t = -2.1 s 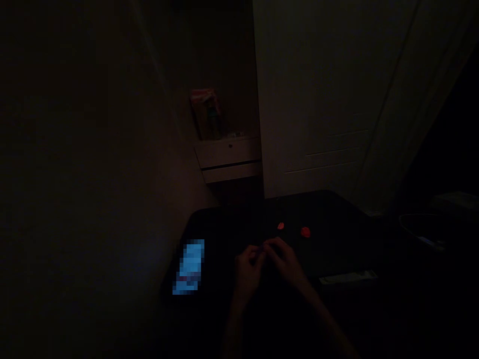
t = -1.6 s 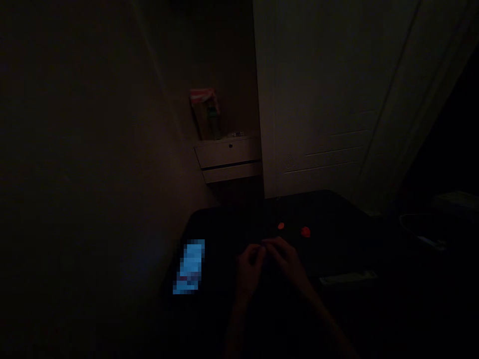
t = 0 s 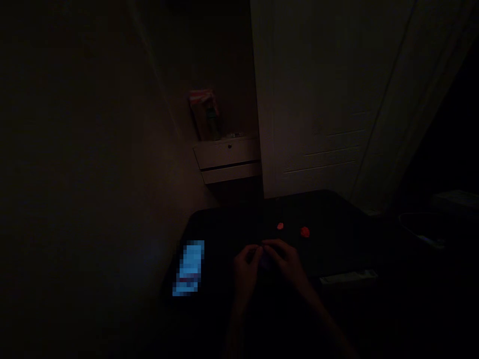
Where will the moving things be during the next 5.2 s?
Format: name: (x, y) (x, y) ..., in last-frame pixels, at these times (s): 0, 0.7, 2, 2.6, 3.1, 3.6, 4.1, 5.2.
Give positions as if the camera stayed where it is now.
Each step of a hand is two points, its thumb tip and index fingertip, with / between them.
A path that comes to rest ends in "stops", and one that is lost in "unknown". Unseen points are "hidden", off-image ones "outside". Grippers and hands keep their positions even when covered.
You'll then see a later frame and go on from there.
left hand: (262, 247)/(262, 249) (264, 249)/(265, 252) (262, 249)/(265, 254) (261, 248)/(265, 253) (256, 246)/(261, 256) (261, 248)/(261, 255) (258, 247)/(262, 252) (251, 245)/(256, 252)

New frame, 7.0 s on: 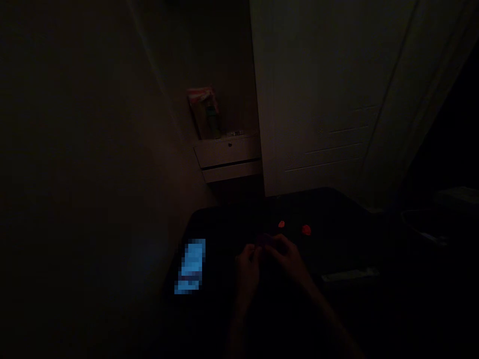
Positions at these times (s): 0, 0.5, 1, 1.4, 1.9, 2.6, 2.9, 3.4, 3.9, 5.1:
purple clay lump: (263, 240) (265, 240) (264, 241) (268, 242) (266, 242) (266, 245) (264, 246) (264, 249) (265, 247) (266, 255)

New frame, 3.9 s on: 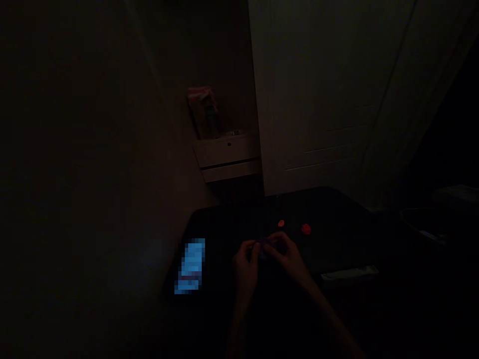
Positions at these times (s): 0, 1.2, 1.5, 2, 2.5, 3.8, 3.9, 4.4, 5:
left hand: (256, 244)/(258, 243) (261, 246)/(263, 248) (258, 244)/(260, 245) (257, 244)/(260, 246) (258, 244)/(260, 240) (254, 243)/(265, 238) (255, 243)/(264, 235) stops
right hand: (265, 245)/(267, 240) (265, 244)/(263, 244) (265, 245)/(262, 237) (266, 244)/(263, 235) (266, 242)/(265, 232) (264, 245)/(266, 228) (266, 243)/(267, 229) (265, 243)/(264, 233) (267, 241)/(266, 235)

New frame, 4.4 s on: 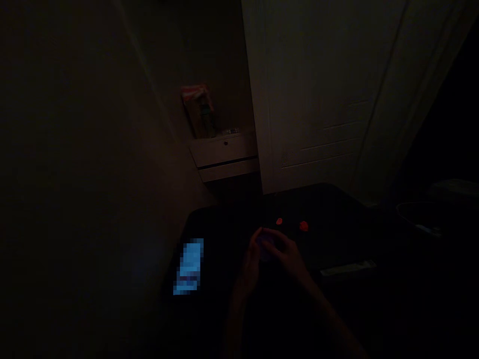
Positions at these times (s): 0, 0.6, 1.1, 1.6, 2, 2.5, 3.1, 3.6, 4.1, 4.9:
left hand: (255, 242)/(260, 230) (257, 243)/(260, 230) (260, 244)/(265, 235) (261, 244)/(262, 229) (260, 243)/(262, 230) (260, 244)/(262, 230) (268, 247)/(266, 232) (274, 253)/(266, 231) (277, 257)/(260, 229) (275, 259)/(262, 229)

